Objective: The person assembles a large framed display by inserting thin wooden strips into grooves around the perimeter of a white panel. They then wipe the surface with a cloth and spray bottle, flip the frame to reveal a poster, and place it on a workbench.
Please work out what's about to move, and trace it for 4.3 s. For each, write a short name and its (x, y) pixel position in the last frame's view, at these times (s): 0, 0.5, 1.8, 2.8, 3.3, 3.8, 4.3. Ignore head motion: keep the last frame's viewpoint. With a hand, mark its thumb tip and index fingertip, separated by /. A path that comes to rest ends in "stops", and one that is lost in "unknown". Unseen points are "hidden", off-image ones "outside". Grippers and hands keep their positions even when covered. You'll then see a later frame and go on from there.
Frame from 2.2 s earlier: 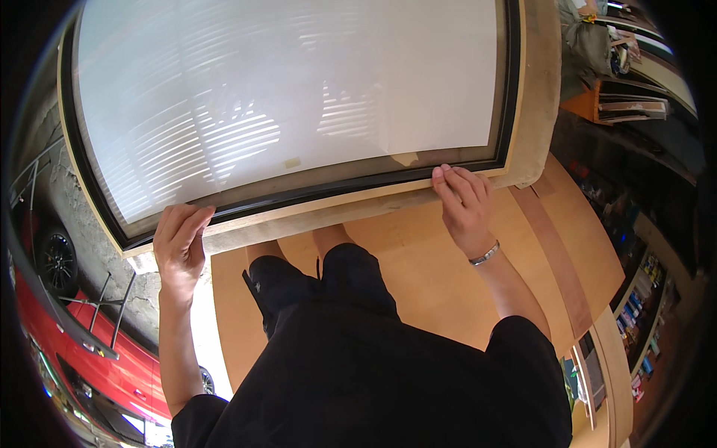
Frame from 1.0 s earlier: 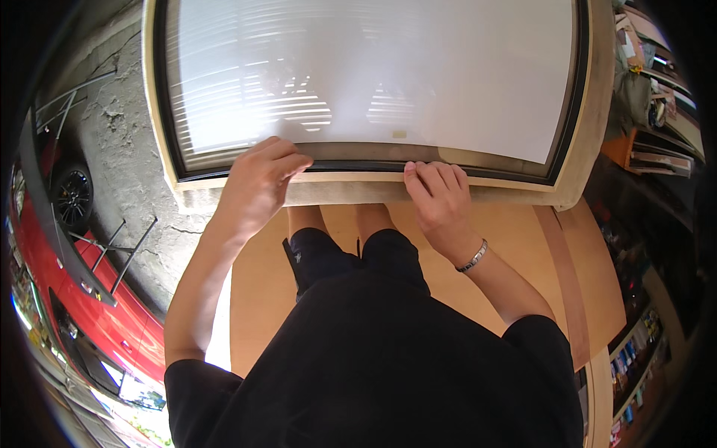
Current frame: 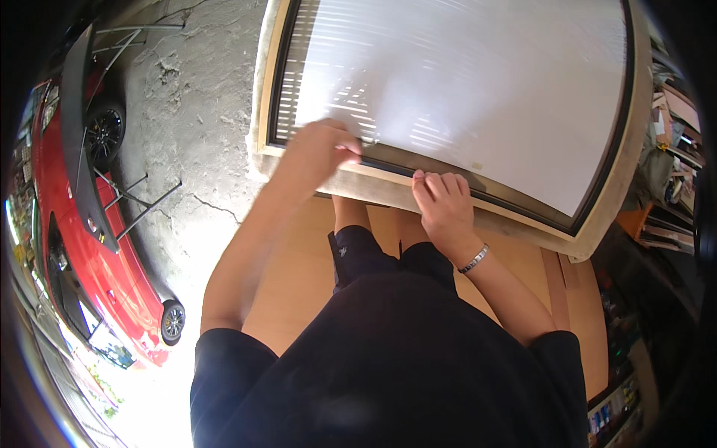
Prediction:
thin black strip: (411, 174) (426, 181) (377, 178) (456, 187) stops
left hand: (354, 155)/(357, 152) (325, 146)/(324, 141) (309, 156)/(245, 135) (280, 161)/(269, 140) (284, 161)/(275, 145) (296, 159)/(295, 144) (281, 153)/(288, 141)
right hand: (420, 184)/(421, 185) (380, 175)/(374, 164) (313, 162)/(312, 148) (513, 223)/(526, 214) (545, 234)/(555, 227) (324, 172)/(327, 159) (430, 193)/(438, 187)

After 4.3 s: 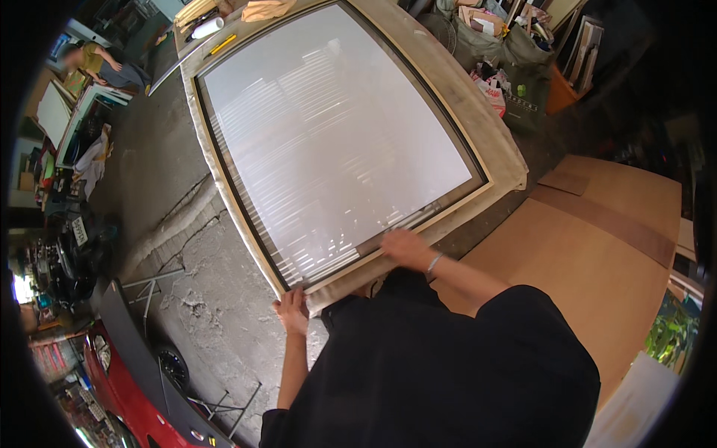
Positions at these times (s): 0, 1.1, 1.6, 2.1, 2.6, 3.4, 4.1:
thin black strip: (163, 386) (163, 386) (163, 386) (163, 386) (164, 389) (133, 356) (105, 203)
left hand: (304, 297)/(302, 288) (310, 291)/(306, 283) (298, 326)/(289, 317) (294, 415)/(296, 413) (300, 420)/(307, 416) (131, 359)/(131, 350) (100, 216)/(105, 210)
right hand: (386, 254)/(387, 248) (354, 271)/(349, 265) (323, 288)/(315, 281) (229, 342)/(232, 338) (165, 356)/(159, 353) (156, 340)/(155, 337) (123, 250)/(127, 248)

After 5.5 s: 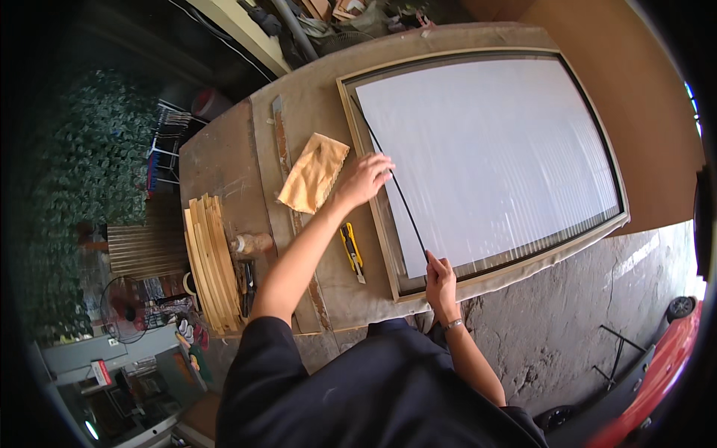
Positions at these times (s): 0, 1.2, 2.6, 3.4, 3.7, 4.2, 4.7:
thin black strip: (395, 183) (382, 186) (374, 200) (372, 188) (373, 186) (374, 183) (381, 188)
left hand: (393, 175)/(393, 167) (367, 141)/(369, 139) (363, 139)/(367, 138) (364, 142)/(364, 139) (363, 142)/(364, 139) (364, 145)/(366, 142) (374, 136)/(379, 116)
right hand: (431, 267)/(427, 253) (404, 251)/(406, 242) (402, 294)/(402, 294) (390, 245)/(389, 244) (388, 236)/(388, 235) (382, 204)/(382, 205) (378, 178)/(376, 177)

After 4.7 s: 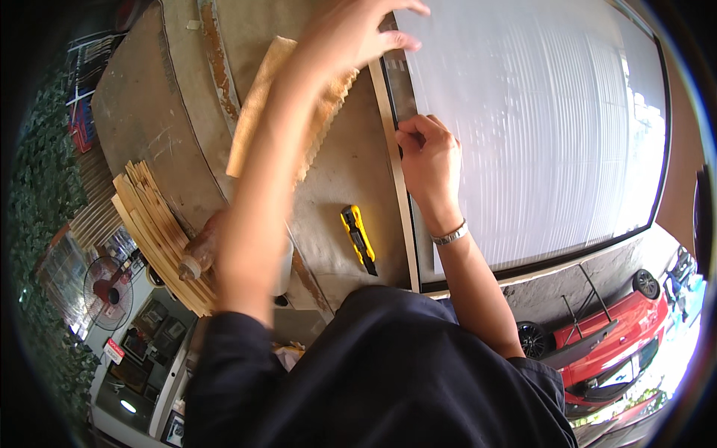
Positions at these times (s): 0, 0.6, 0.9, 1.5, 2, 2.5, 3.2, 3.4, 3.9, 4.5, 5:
thin black strip: (398, 129) (402, 103) (397, 90) (398, 89) (396, 95) (396, 91) (399, 91) (410, 93) (399, 87) (393, 126) (393, 126)
left hand: (404, 54)/(416, 15) (410, 137)/(381, 109) (412, 138)/(383, 109) (412, 139)/(384, 109) (411, 136)/(383, 107) (410, 135)/(382, 108) (409, 135)/(382, 107) (413, 132)/(386, 105) (404, 122)/(384, 106) (341, 124)/(343, 103) (350, 55)/(375, 33)
right hand: (406, 137)/(404, 135) (402, 91)/(403, 87) (387, 22)/(386, 19) outside outside outside outside outside outside (376, 38)/(380, 37) (410, 282)/(415, 283)

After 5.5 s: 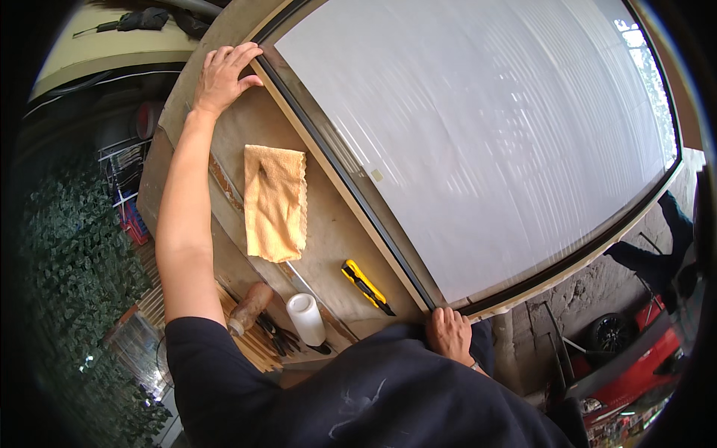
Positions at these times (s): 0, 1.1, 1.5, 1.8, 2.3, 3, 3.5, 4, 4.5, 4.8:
orange cloth: (274, 203) (274, 203) (274, 203) (274, 203) (274, 203) (274, 203) (274, 203) (271, 192) (291, 271) (425, 343)
left hand: (262, 80)/(260, 46) (283, 82)/(247, 34) (251, 52)/(250, 30) (259, 52)/(250, 32) (298, 69)/(261, 49) (432, 267)/(399, 245) (443, 301)/(414, 284) (294, 212)/(290, 214) (321, 256)/(299, 238) (432, 373)/(430, 357)
right hand: (434, 319)/(438, 320) (294, 106)/(306, 102) (251, 51)/(256, 38) (305, 118)/(309, 107) (440, 309)/(443, 305) (429, 296)/(442, 288) (481, 316)/(487, 317) (491, 314)/(494, 312) (533, 271)/(515, 243) (460, 289)/(414, 291)

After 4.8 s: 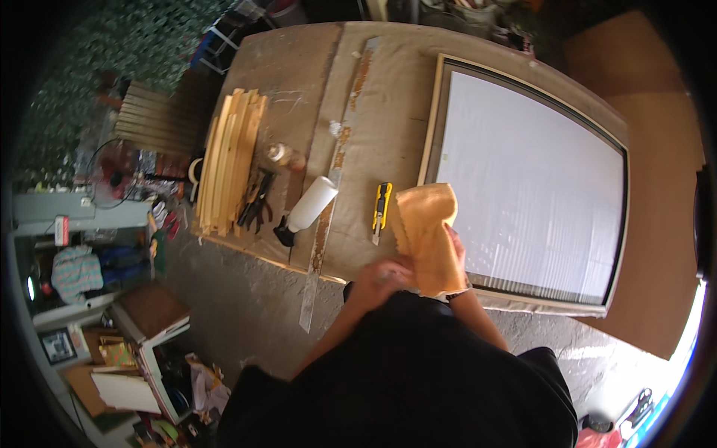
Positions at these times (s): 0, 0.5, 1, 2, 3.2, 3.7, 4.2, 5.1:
orange cloth: (430, 235) (439, 273) (443, 310) (568, 313) (425, 268) (490, 292) (459, 282) (431, 275)
white spray bottle with black trigger: (309, 207) (321, 203) (324, 210) (483, 293) (332, 232) stops
left hand: (402, 280)/(404, 270) (292, 203)/(306, 202) (298, 190)/(296, 168) (509, 265)/(500, 264) (335, 232)/(308, 224) (346, 258)/(318, 261) (402, 276)/(389, 265) (439, 330)/(428, 326)
right hand: (461, 223)/(424, 219) (474, 267)/(446, 252) (475, 307)/(456, 286) (580, 318)/(572, 304) (409, 286)/(413, 264) (480, 301)/(483, 284) (448, 293)/(449, 283) (425, 274)/(422, 266)

